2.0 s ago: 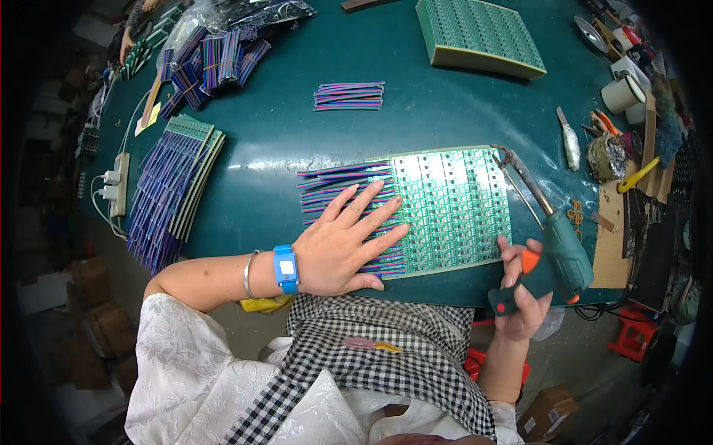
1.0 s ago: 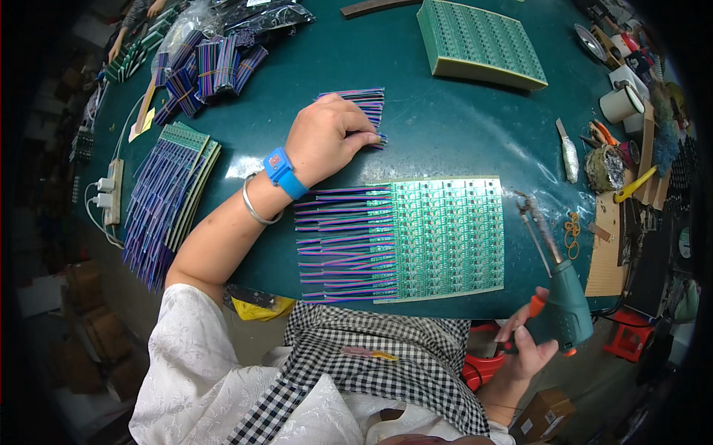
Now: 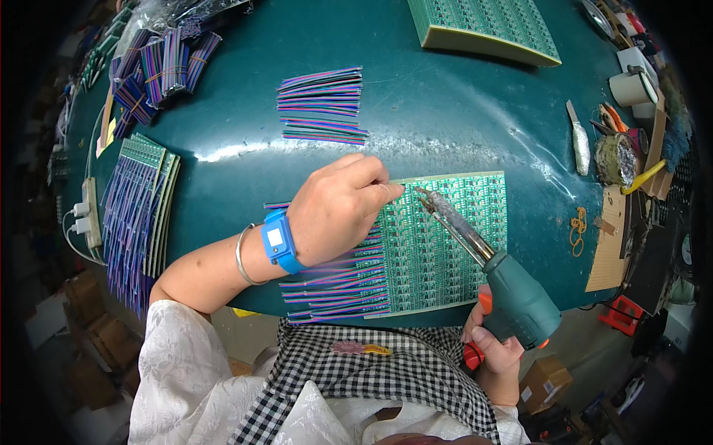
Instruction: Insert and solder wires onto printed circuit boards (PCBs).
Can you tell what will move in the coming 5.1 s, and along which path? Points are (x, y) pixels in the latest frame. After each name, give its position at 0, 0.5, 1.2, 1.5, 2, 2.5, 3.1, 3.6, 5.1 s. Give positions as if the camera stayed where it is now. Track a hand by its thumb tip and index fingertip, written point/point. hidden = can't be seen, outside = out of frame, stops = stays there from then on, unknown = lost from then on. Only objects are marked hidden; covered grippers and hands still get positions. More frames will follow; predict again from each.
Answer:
teal soldering gun: (508, 279) (507, 277) (510, 282) (516, 280) (523, 279) (519, 282) (516, 284) (529, 278) (527, 291)
left hand: (374, 198)/(397, 189) (372, 203)/(395, 193) (371, 206)/(395, 193) (371, 206)/(395, 193) (370, 206)/(396, 192) (370, 207)/(396, 193) (367, 212)/(397, 193) (367, 211)/(395, 194) (347, 136)/(340, 130)
right hand: (467, 335)/(483, 283) (467, 326)/(482, 290) (471, 328)/(479, 312) (474, 327)/(486, 303) (479, 329)/(487, 319) (473, 331)/(482, 318) (473, 330)/(484, 311) (481, 332)/(495, 279) (480, 343)/(496, 292)

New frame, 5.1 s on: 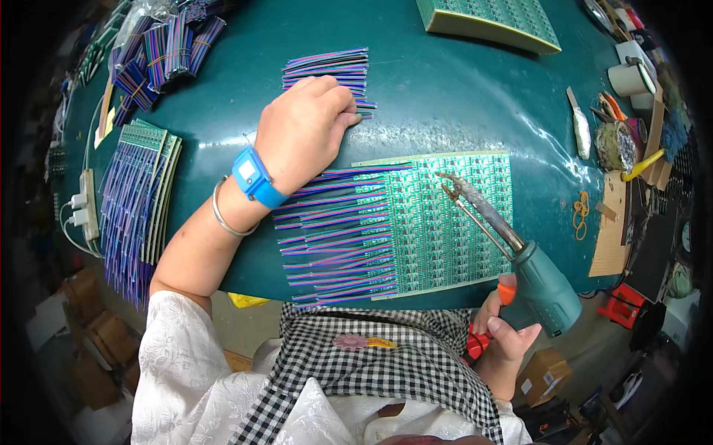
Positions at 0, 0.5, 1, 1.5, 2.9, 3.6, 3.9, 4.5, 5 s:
teal soldering gun: (535, 268) (528, 274) (510, 270) (511, 271) (523, 268) (518, 271) (533, 267) (536, 271) (527, 264)
multicolored ribbon wire: (362, 113) (396, 161) (391, 167) stops
left hand: (354, 110)/(348, 104) (383, 164)/(399, 149) (384, 180)/(409, 170) (383, 185)/(407, 174) (377, 189)/(405, 174) (379, 186)/(405, 175) (378, 186)/(405, 175) (378, 192)/(405, 175) (378, 192)/(405, 175)
right hand: (489, 320)/(504, 269) (483, 321)/(495, 278) (470, 312)/(476, 306) (467, 309)/(474, 306) (475, 314)/(494, 290) (473, 314)/(482, 305) (485, 312)/(498, 287) (484, 320)/(494, 291) (482, 317)/(495, 270)

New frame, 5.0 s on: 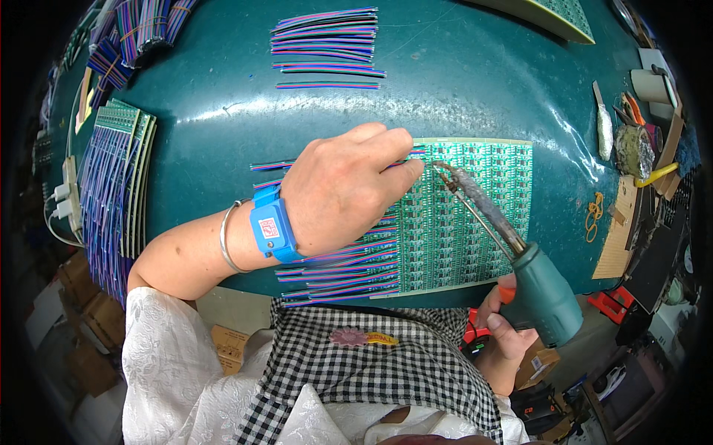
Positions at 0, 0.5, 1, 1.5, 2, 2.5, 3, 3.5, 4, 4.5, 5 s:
teal soldering gun: (536, 271) (574, 277) (659, 255) hidden (572, 261) (517, 286) (514, 284) (535, 281) (522, 282) (534, 283) (518, 288)
multicolored ribbon wire: (399, 161) (398, 162) (419, 162) stops
multicolored ribbon wire: hidden hidden hidden hidden (377, 84) (399, 168) (399, 172) stops
left hand: (380, 183)/(414, 166) (375, 183)/(408, 168) (378, 172)/(404, 164) (326, 70)/(322, 62) (365, 91)/(364, 79) (384, 183)/(416, 174) (381, 190)/(416, 176) (382, 194)/(416, 176) (391, 196)/(411, 177) (379, 191)/(416, 177) (382, 193)/(416, 178)
right hand: (484, 323)/(502, 274) (517, 322)/(536, 270) (631, 255)/(641, 238) (658, 329)/(676, 295) (525, 326)/(539, 254) (465, 330)/(486, 285) (468, 321)/(476, 315) (488, 324)/(501, 288) (472, 322)/(486, 304) (485, 328)/(496, 298) (472, 319)/(480, 313)

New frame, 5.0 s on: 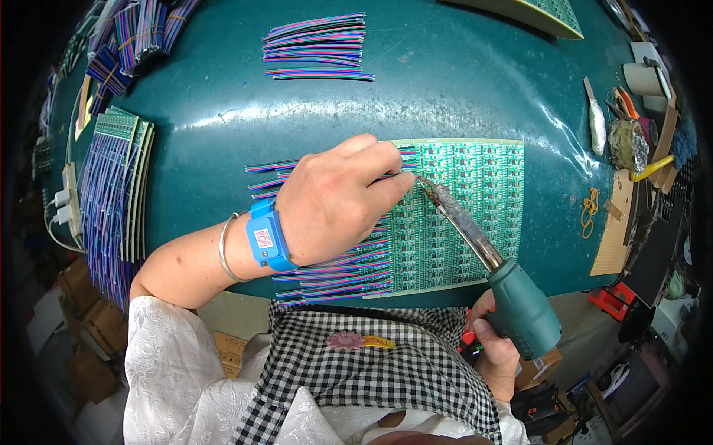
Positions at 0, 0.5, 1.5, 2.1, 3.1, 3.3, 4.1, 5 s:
teal soldering gun: (514, 286) (520, 284) (530, 283) (535, 279) (526, 280) (538, 276) (543, 279) (655, 240)
multicolored ribbon wire: (392, 174) (393, 173) (394, 175) (394, 174) (395, 175) (395, 175) (396, 175) (359, 175)
left hand: (374, 195)/(406, 178) (375, 194)/(405, 178) (373, 198)/(404, 180) (375, 196)/(402, 179) (375, 198)/(403, 179) (375, 198)/(403, 179) (374, 200)/(405, 180) (356, 162)/(366, 153)
right hand: (468, 319)/(476, 312) (473, 319)/(480, 315) (479, 321)/(488, 310) (484, 324)/(501, 301) (476, 325)/(493, 299) (491, 319)/(507, 282) (491, 324)/(508, 275) (634, 247)/(638, 228)

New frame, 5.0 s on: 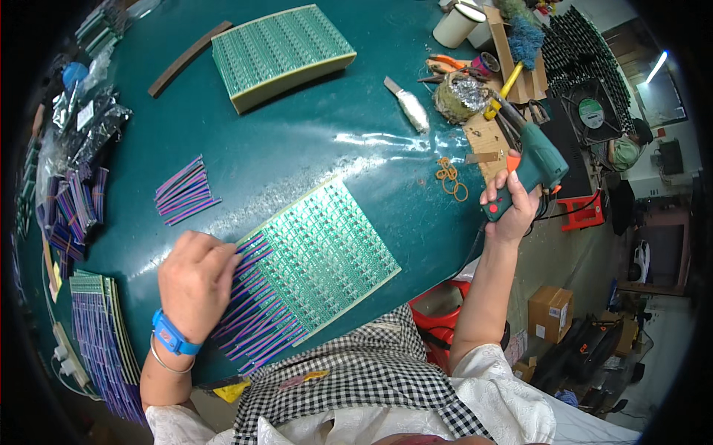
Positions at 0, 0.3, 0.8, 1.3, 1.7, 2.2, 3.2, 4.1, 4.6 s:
teal soldering gun: (535, 147) (560, 164) (473, 217) (430, 247) (424, 246) (424, 248) (409, 288) (410, 273) (404, 277)
multicolored ribbon wire: hidden hidden (211, 201) (210, 212) (211, 211) (202, 210) (256, 263) stops
left hand: (230, 259)/(229, 251) (178, 222)/(175, 217) (213, 199)/(206, 196) (211, 207)/(210, 192) (219, 214)/(216, 210) (210, 213)/(208, 193) (263, 279)/(272, 260) stops
right hand: (515, 171)/(513, 151) (524, 201)/(529, 174) (445, 281)/(449, 227) (415, 308)/(410, 260) (410, 310)/(406, 260) (410, 312)/(406, 261) (394, 345)/(389, 298) (393, 327)/(394, 302) (388, 332)/(395, 307)

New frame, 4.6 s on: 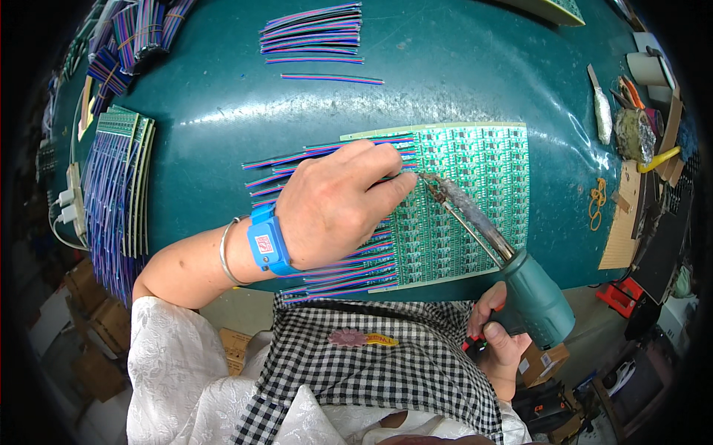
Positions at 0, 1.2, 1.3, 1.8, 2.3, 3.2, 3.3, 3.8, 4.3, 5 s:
teal soldering gun: (527, 276) (545, 282) (539, 279) (529, 280) (532, 281) (560, 275) (560, 272) (555, 283) (534, 287) (536, 281)
multicolored ribbon wire: (394, 174) (398, 180) (398, 174) (399, 175) (402, 176) (368, 188) stops
multicolored ribbon wire: (332, 78) (332, 78) (332, 78) (332, 78) (332, 78) (332, 78) (357, 80) (403, 150) (391, 186) (395, 185)
left hand: (375, 198)/(404, 179) (372, 206)/(405, 183) (373, 201)/(405, 179) (376, 204)/(405, 180) (374, 208)/(409, 179) (343, 154)/(356, 141) (340, 101)/(342, 87) (394, 161)/(408, 146) (376, 205)/(409, 188) (376, 210)/(409, 188)
right hand: (484, 326)/(494, 298) (499, 332)/(503, 297) (497, 329)/(501, 292) (484, 329)/(496, 298) (489, 328)/(497, 291) (514, 325)/(527, 271) (513, 327)/(527, 271) (509, 334)/(522, 279) (489, 339)/(499, 286) (487, 331)/(496, 290)

